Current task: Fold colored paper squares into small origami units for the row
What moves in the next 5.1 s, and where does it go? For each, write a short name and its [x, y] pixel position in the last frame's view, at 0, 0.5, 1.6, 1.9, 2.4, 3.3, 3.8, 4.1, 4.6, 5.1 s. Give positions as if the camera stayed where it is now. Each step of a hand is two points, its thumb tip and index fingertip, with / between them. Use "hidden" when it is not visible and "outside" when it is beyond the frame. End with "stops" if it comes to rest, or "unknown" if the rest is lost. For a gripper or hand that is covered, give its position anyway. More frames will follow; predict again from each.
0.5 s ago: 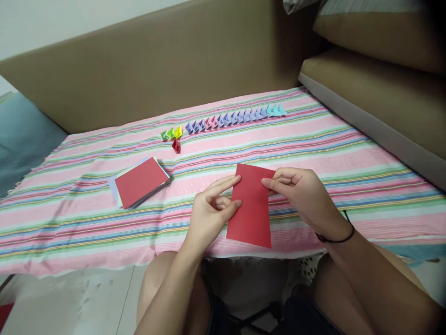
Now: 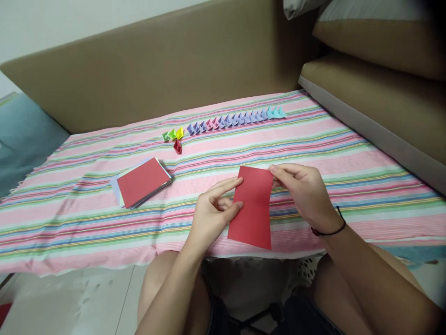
red folded paper sheet: [252, 204] [242, 186] [258, 203] [251, 194] [251, 204] [234, 204] [229, 208] [231, 207] [234, 206] [235, 210]
left hand: [245, 203]/[244, 179] [236, 191]/[226, 170] [207, 180]/[211, 183] [237, 186]/[242, 189] [234, 186]/[232, 184] [222, 193]/[229, 187] [216, 213]/[221, 198] [211, 217]/[212, 200] [229, 217]/[225, 193] [226, 227]/[232, 197]
right hand: [272, 166]/[264, 174] [254, 183]/[252, 185] [264, 188]/[265, 196] [262, 181]/[260, 188] [255, 189]/[257, 198] [263, 183]/[250, 180] [249, 206]/[237, 198] [258, 203]/[245, 197] [252, 220]/[241, 191] [254, 217]/[245, 203]

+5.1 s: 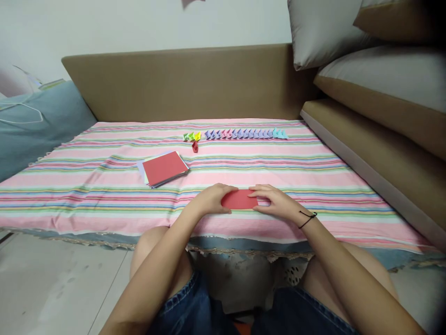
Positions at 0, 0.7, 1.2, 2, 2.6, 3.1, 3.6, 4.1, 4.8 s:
red folded paper sheet: [240, 199] [242, 179] [245, 215] [244, 207] [248, 221] [247, 220] [256, 225] [277, 218] [259, 194]
left hand: [231, 210]/[239, 188] [216, 181]/[226, 181] [230, 229]/[234, 225] [241, 223]/[244, 214] [238, 218]/[240, 217] [237, 217]/[240, 219] [247, 221]/[251, 223] [206, 200]/[210, 200] [217, 174]/[220, 177]
right hand: [254, 207]/[248, 196] [266, 188]/[260, 189] [272, 236]/[259, 227] [259, 209]/[260, 192] [255, 216]/[251, 216] [271, 215]/[268, 219] [263, 221]/[260, 227] [301, 209]/[296, 217] [273, 182]/[273, 189]

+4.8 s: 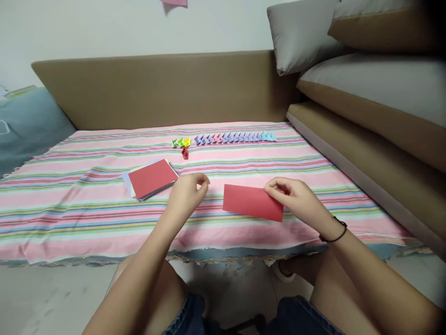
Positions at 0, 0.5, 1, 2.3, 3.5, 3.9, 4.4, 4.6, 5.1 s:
red folded paper sheet: [253, 202] [235, 209] [236, 206] [234, 217] [239, 213] [240, 207] stops
left hand: [209, 184]/[212, 187] [232, 197]/[233, 203] [239, 209]/[246, 201] [233, 228]/[241, 217] [226, 215]/[235, 209] [227, 217]/[232, 206] [232, 224]/[237, 222] [231, 217]/[232, 218] [231, 213]/[231, 205]
right hand: [266, 189]/[266, 196] [251, 196]/[252, 202] [251, 202]/[240, 195] [250, 234]/[245, 223] [251, 222]/[242, 220] [251, 218]/[246, 214] [250, 219]/[246, 219] [247, 216]/[247, 220] [245, 212]/[248, 220]

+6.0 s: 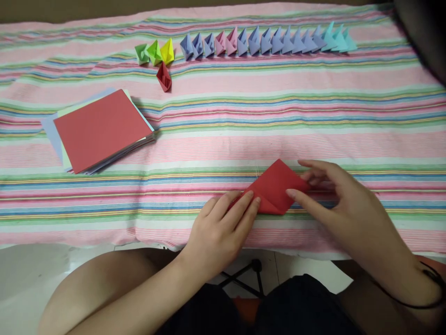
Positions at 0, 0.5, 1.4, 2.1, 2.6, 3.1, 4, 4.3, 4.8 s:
red folded paper sheet: [270, 192] [275, 195] [276, 195] [266, 202] [273, 201] [265, 215] [268, 218] stops
left hand: [244, 217]/[262, 201] [244, 217]/[262, 200] [248, 223]/[265, 204] [246, 219]/[259, 208] [248, 226]/[266, 212] [257, 240]/[257, 225] [254, 214]/[265, 189] [258, 220]/[272, 195] [262, 231]/[274, 191]
right hand: [294, 188]/[299, 163] [284, 203]/[283, 174] [287, 215]/[295, 173] [287, 225]/[292, 184] [294, 202]/[308, 160] [290, 229]/[276, 199] [303, 232]/[280, 208] [314, 233]/[291, 211] [303, 225]/[285, 206]

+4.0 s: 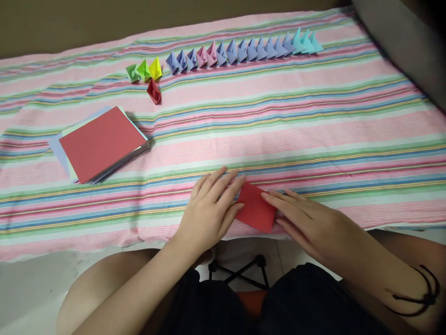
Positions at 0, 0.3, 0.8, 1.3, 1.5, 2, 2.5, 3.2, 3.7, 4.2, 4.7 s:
red folded paper sheet: [254, 207] [257, 209] [256, 208] [262, 196] [264, 188] [262, 188] [261, 181] [262, 180] stops
left hand: [241, 206]/[249, 182] [246, 210]/[256, 188] [249, 219]/[256, 183] [250, 233]/[251, 218] [259, 232]/[264, 210] [255, 227]/[269, 216] [249, 202]/[252, 196] [251, 219]/[263, 200] [244, 216]/[258, 195] [242, 216]/[257, 193] [242, 213]/[256, 191]
right hand: [286, 217]/[264, 198] [295, 216]/[273, 199] [284, 210]/[267, 195] [286, 194]/[276, 169] [284, 183]/[297, 144] [282, 198]/[257, 188] [275, 197]/[268, 201] [271, 193]/[269, 195] [273, 193]/[271, 191] [270, 189]/[269, 190] [268, 190]/[269, 190]

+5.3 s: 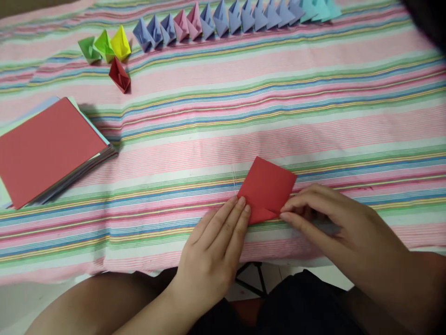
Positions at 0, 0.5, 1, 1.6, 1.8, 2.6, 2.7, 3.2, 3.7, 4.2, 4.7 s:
red folded paper sheet: [264, 193] [264, 192] [264, 193] [264, 193] [263, 191] [265, 193] [264, 193] [271, 215] hidden hidden hidden
left hand: [234, 236]/[253, 211] [235, 233]/[254, 210] [237, 232]/[253, 208] [237, 231]/[254, 209] [236, 229]/[254, 209] [240, 231]/[257, 210] [243, 232]/[258, 211] [191, 200]/[241, 217] unknown
right hand: [283, 214]/[283, 215] [280, 209]/[280, 216] [283, 229]/[271, 216] [286, 214]/[279, 213] [276, 213]/[274, 214] [289, 226]/[266, 223] [287, 224]/[264, 224] [320, 243]/[294, 260] unknown

